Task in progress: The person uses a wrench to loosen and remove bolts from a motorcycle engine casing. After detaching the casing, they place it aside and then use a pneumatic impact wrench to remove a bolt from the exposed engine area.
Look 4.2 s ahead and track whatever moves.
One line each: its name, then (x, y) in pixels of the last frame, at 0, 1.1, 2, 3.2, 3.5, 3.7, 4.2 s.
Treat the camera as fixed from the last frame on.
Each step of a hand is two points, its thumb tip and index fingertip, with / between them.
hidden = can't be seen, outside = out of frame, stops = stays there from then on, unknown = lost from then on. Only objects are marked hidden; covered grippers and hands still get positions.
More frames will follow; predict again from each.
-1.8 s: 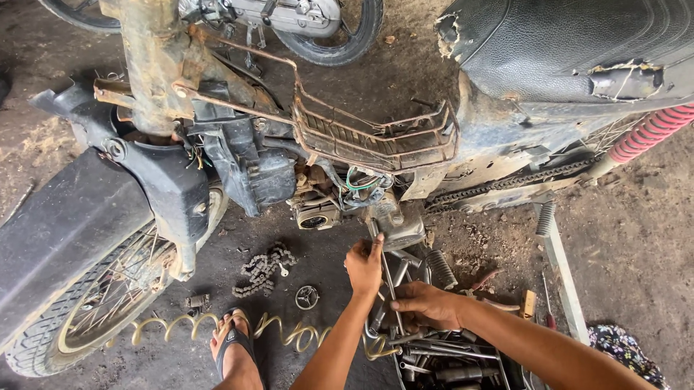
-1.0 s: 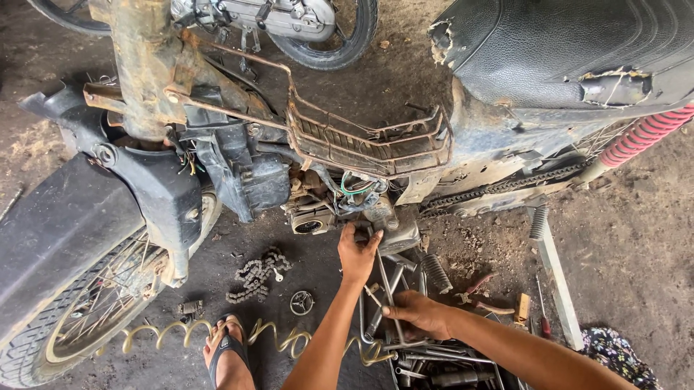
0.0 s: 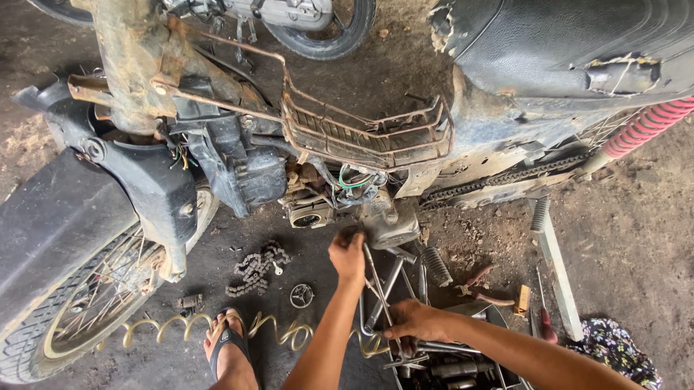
T-handle socket wrench: (381, 295) (390, 338) stops
left hand: (359, 234)/(357, 228) (373, 227)/(387, 230) (379, 226)/(383, 228) (383, 228)/(372, 234) (380, 226)/(373, 232) (381, 226)/(380, 228) (382, 225)/(383, 224)
right hand: (384, 336)/(389, 335) (408, 243)/(431, 221) (411, 261)/(427, 225) (417, 261)/(424, 236) (416, 260)/(423, 236) (416, 260)/(422, 227) (415, 260)/(420, 222)

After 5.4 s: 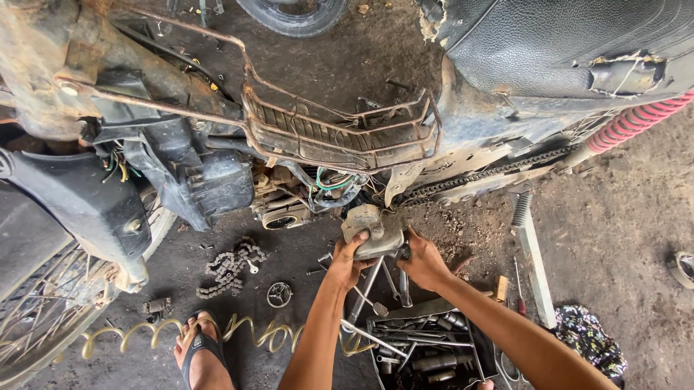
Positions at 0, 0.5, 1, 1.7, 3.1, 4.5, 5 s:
silver engine side cover: (375, 232) (374, 231) (373, 231) (371, 230) (373, 250) (449, 231) (429, 256)
left hand: (364, 234)/(358, 228) (363, 232)/(358, 236) (360, 231)/(364, 233) (358, 230)/(362, 232) (342, 242)/(365, 239) (477, 285)/(459, 276) (373, 211)/(372, 215)
right hand: (400, 262)/(408, 217) (395, 262)/(410, 217) (395, 268)/(404, 264) (397, 269)/(408, 259) (410, 271)/(407, 241) (491, 218)/(447, 231) (443, 229)/(419, 233)

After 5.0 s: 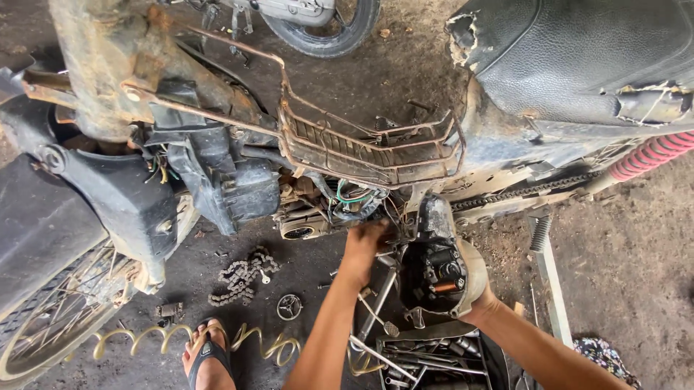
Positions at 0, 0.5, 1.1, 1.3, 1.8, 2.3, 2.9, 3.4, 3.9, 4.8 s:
silver engine side cover: (439, 269) (433, 266) (430, 273) (438, 262) (415, 211) (392, 124) (393, 119) stops
left hand: (384, 221)/(383, 225) (394, 206)/(376, 204) (400, 206)/(404, 208) (394, 207)/(400, 213) (398, 275)/(361, 217) (373, 129)/(346, 116) (401, 145)/(345, 104) (364, 162)/(318, 119) (282, 233)/(295, 240) (387, 298)/(377, 293)
right hand: (455, 242)/(430, 245) (454, 240)/(424, 250) (456, 247)/(423, 248) (471, 240)/(436, 241) (478, 218)/(421, 211) (448, 186)/(422, 154) (408, 178)/(416, 149) (415, 195)/(451, 146) (466, 259)/(474, 251) (489, 327)/(484, 315)

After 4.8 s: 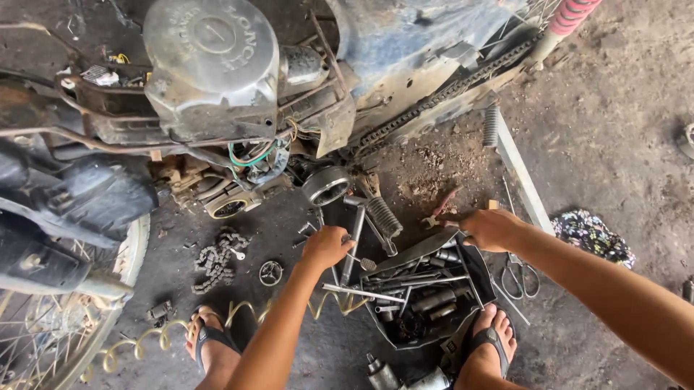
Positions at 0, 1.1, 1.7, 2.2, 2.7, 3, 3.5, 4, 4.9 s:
yellow coiled air hose: (239, 311) (265, 306) (294, 282) (285, 307) (249, 323) (214, 317) (218, 311) (219, 304) (233, 322)
pneumatic impact wrench: (388, 378) (388, 378) (388, 378) (390, 362) (336, 310) (292, 281) (294, 277) (295, 271) (317, 256)
left hand: (357, 243)/(348, 240) (389, 244)/(392, 234) unknown
right hand: (464, 242)/(458, 231) (415, 238)/(420, 265) (443, 215)/(443, 204) (411, 231)/(416, 248) (368, 362)/(378, 359) (335, 278)/(344, 282) (331, 293)/(330, 280) (346, 301)/(354, 299) (323, 281)/(324, 278)

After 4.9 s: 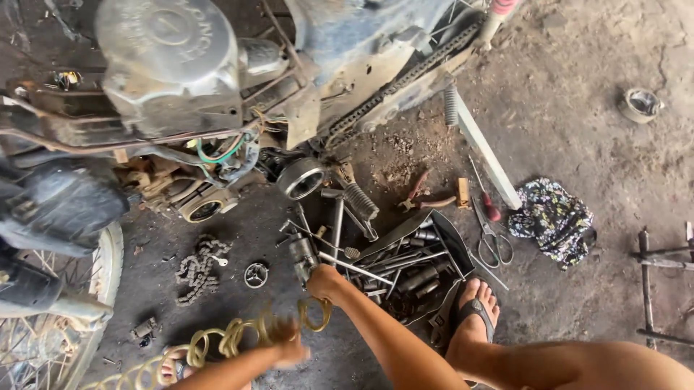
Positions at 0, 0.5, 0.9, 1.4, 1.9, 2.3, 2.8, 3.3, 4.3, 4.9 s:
yellow coiled air hose: (228, 338) (239, 332) (286, 319) (279, 324) (273, 327) (269, 325) (239, 342) (214, 381) (231, 362) (229, 368)
pneumatic impact wrench: (306, 260) (308, 240) (325, 232) (354, 238) (339, 244) (344, 243) (327, 260) (289, 275) (372, 253) (371, 252)
long steel socket: hidden hidden hidden hidden hidden hidden (434, 261) (268, 236) (316, 215) (325, 200)
right hand: (314, 284)/(316, 282) (307, 297)/(309, 292) (300, 279)/(305, 282) (395, 274)/(397, 285) (492, 301)/(498, 303) (494, 303)/(503, 302) (497, 296)/(504, 292) (485, 307)/(492, 300) (495, 298)/(507, 299) (494, 301)/(503, 300)

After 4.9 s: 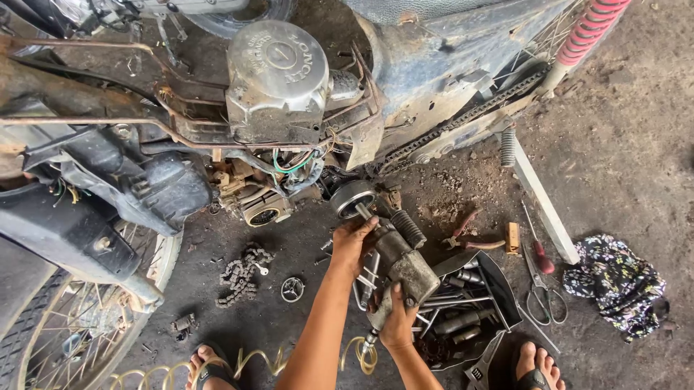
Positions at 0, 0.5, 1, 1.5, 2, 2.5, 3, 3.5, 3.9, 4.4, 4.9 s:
yellow coiled air hose: (252, 363) (245, 365) stops
pneumatic impact wrench: (404, 269) (397, 272) (394, 268) (393, 273) (394, 273) (393, 272) (391, 274) (400, 276) (398, 277) (400, 278) (373, 292)
long steel socket: (364, 214) (360, 213) (360, 213) (362, 221) (363, 220) (362, 219) (361, 222) (367, 224) (365, 227) (366, 231) (332, 253)
left hand: (374, 220)/(372, 218) (367, 216)/(369, 214) (362, 215)/(363, 215) (344, 202)/(351, 206) (341, 204)/(344, 211) (340, 203)/(348, 207) (339, 203)/(345, 208) (356, 217)/(359, 215) (351, 213)/(359, 214) (354, 213)/(360, 211) (319, 245)/(332, 247)

